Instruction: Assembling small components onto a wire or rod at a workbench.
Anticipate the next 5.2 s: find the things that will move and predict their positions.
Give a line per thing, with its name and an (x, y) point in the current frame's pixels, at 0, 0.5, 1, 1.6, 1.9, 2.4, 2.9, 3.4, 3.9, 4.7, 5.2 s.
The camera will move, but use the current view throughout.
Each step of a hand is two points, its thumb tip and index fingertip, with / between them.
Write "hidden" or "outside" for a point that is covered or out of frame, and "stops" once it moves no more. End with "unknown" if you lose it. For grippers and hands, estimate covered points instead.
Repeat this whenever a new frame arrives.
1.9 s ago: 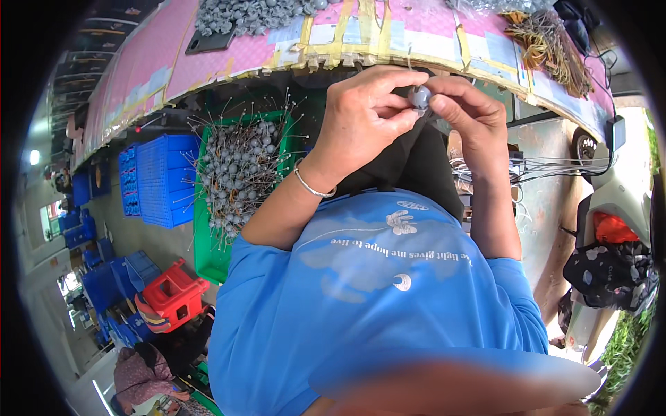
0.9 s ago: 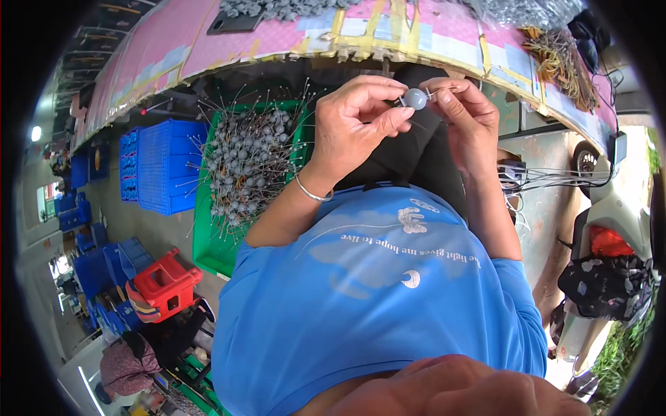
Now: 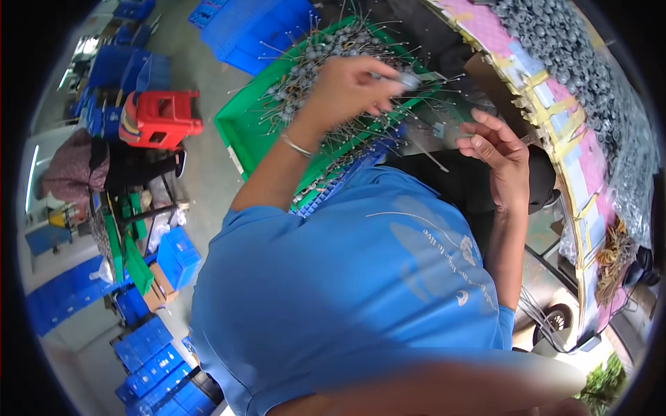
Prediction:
gray plastic housing: hidden hidden hidden (543, 133) (523, 172) (509, 188) (535, 181) (539, 177) (536, 192) (537, 201) (531, 173)
thin metal wire: hidden hidden hidden (594, 225) (588, 256) (541, 201) (531, 207) (522, 203) (521, 200) (534, 229) (530, 211)
left hand: (399, 92)/(397, 82) (490, 63)/(492, 43) (559, 86)/(563, 81) (546, 119)/(556, 126) (525, 156)/(531, 160) (509, 190)/(524, 185) (535, 186)/(547, 178) (540, 174)/(547, 171) (541, 182)/(547, 187) (535, 198)/(547, 194) (525, 186)/(541, 168)
right hand: (480, 136)/(475, 117) (485, 167)/(479, 154) (544, 231)/(547, 220) (578, 208)/(582, 206) (575, 250)/(578, 251) (545, 209)/(545, 202) (534, 212)/(537, 211) (524, 209)/(527, 209) (525, 204)/(529, 198) (552, 194)/(546, 189) (575, 156)/(574, 152)

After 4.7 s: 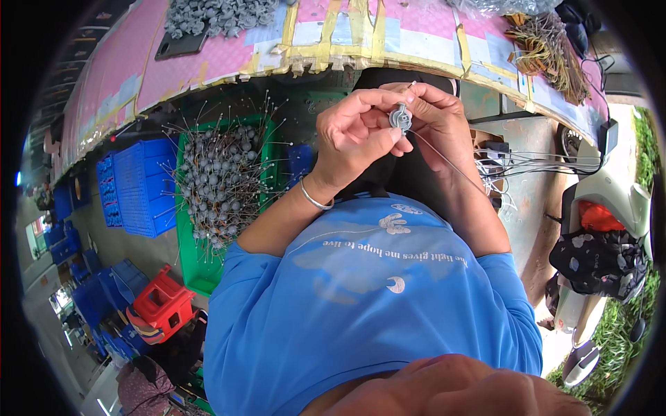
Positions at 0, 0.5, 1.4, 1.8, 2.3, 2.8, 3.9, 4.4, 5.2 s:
gray plastic housing: (401, 119) (368, 108) (363, 105) (378, 118) (383, 110) (398, 98) (377, 119) (379, 118) (381, 127)
thin metal wire: (427, 144) (403, 137) (397, 133) (410, 149) (366, 82) (400, 66) (407, 115) (394, 162) (371, 179)
gray plastic cap: hidden hidden (385, 66) (386, 116) (388, 108) hidden hidden hidden hidden
left hand: (392, 123)/(400, 103) (374, 125)/(372, 90) (372, 122)/(363, 89) (384, 136)/(376, 100) (380, 130)/(380, 98) (394, 120)/(392, 71) (369, 137)/(361, 116) (371, 131)/(363, 112) (372, 138)/(365, 122)
right hand: (409, 93)/(399, 97) (393, 33)/(391, 30) (391, 75)/(390, 59) (399, 124)/(391, 107) (395, 119)/(388, 105) (415, 93)/(392, 80) (391, 127)/(386, 101) (417, 111)/(402, 98) (391, 134)/(381, 114)

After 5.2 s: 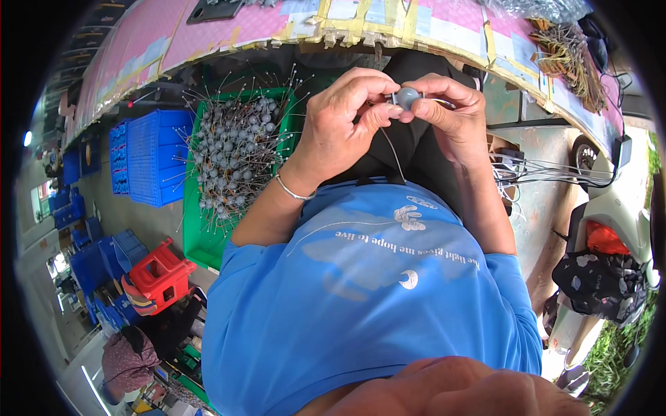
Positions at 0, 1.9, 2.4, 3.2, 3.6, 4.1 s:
left hand: (397, 109)/(392, 92) (398, 107)/(391, 93) (387, 125)/(388, 97) (228, 181)/(216, 167) outside outside
right hand: (416, 107)/(407, 88) (449, 83)/(426, 77) (419, 90)/(416, 79) (346, 144)/(337, 132) (380, 140)/(373, 131) (540, 88)/(544, 81)

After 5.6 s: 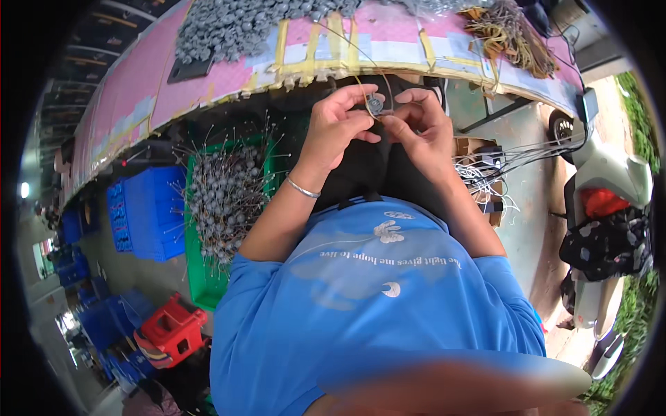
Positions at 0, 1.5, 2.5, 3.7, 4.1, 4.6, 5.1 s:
gray plastic housing: (376, 104) (380, 117) (368, 138) (358, 122) (357, 129) (375, 121) (363, 111)
thin metal wire: (387, 88) hidden (399, 166) (389, 143) (334, 104) (362, 86) (376, 87)
left hand: (372, 114)/(376, 89) (378, 132)/(377, 102) (369, 152)/(372, 128) (364, 136)/(354, 106) (361, 139)/(354, 117) (375, 133)/(373, 100) (367, 126)/(353, 104)
right hand: (388, 119)/(397, 99) (380, 95)/(370, 96) (397, 8)/outside (374, 125)/(366, 111) (367, 132)/(362, 123) (384, 112)/(369, 105) (382, 101)/(373, 91)

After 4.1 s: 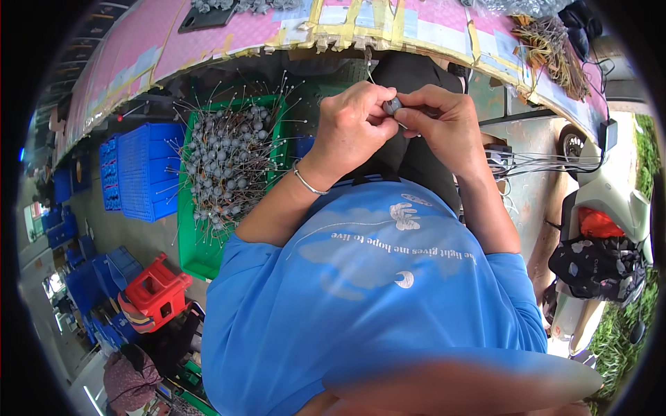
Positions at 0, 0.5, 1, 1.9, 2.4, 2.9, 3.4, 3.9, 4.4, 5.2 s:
gray plastic housing: (391, 106) (414, 102) (403, 89) hidden hidden hidden hidden hidden hidden hidden
thin metal wire: (370, 75) (407, 63) (422, 68) hidden hidden hidden hidden hidden hidden hidden
gray plastic housing: hidden hidden hidden hidden outside (386, 25) (419, 74) (426, 106) (421, 109) (409, 111)
thin metal wire: hidden hidden hidden (523, 83) (471, 74) (468, 69) (430, 98) (429, 151) (439, 151) (436, 139)
left hand: (393, 118)/(392, 94) (410, 114)/(415, 80) (404, 105)/(394, 79) (214, 148)/(200, 136) outside (383, 27)/(386, 15) (416, 76)/(422, 57) (418, 95)/(431, 90) (415, 97)/(425, 95) (409, 128)/(411, 98)
right hand: (401, 112)/(396, 100) (426, 95)/(410, 84) (425, 83)/(417, 71) (507, 96)/(511, 97) (472, 91)/(470, 91) (463, 78)/(463, 82) (435, 95)/(435, 98) (441, 88)/(429, 77) (438, 80)/(426, 83) outside

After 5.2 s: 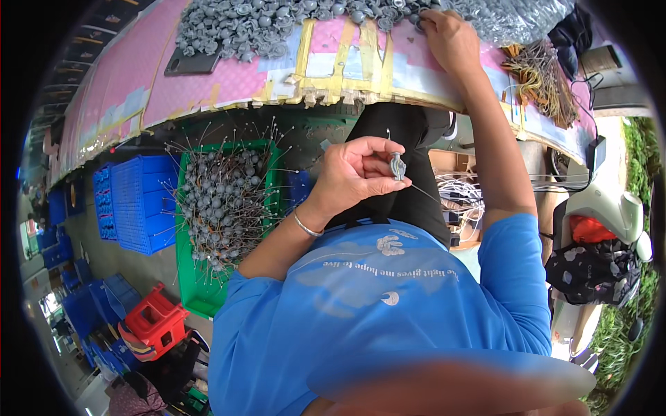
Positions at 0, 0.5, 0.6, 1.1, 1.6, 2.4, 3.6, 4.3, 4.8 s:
gray plastic housing: (398, 166) (390, 160) (386, 153) (381, 147) (381, 152) (398, 138) (239, 193) hidden hidden
thin metal wire: (425, 193) (419, 188) (417, 182) (363, 113) (362, 123) (411, 110) (282, 221) hidden hidden
gray plastic cap: hidden (413, 42) (415, 42) (390, 144) (385, 150) hidden hidden hidden hidden
gray plastic housing: hidden hidden hidden hidden hidden hidden hidden (355, 14) (349, 55)
thin metal wire: hidden hidden hidden hidden hidden hidden hidden (451, 104) (466, 110)
left hand: (398, 184)/(400, 152) (392, 176)/(392, 145) (388, 169)/(386, 139) (385, 163)/(379, 128) (381, 162)/(383, 139) (401, 154)/(390, 126) (246, 207)/(238, 192) (356, 23)/(352, 11) (348, 58)/(349, 50)
right hand: (427, 23)/(428, 18) (420, 45)/(416, 39) (419, 50)/(416, 44) (401, 156)/(396, 137) (396, 158)/(389, 144) (415, 131)/(400, 122) (398, 131)/(392, 122) (427, 121)/(426, 116) (461, 119)/(472, 113)

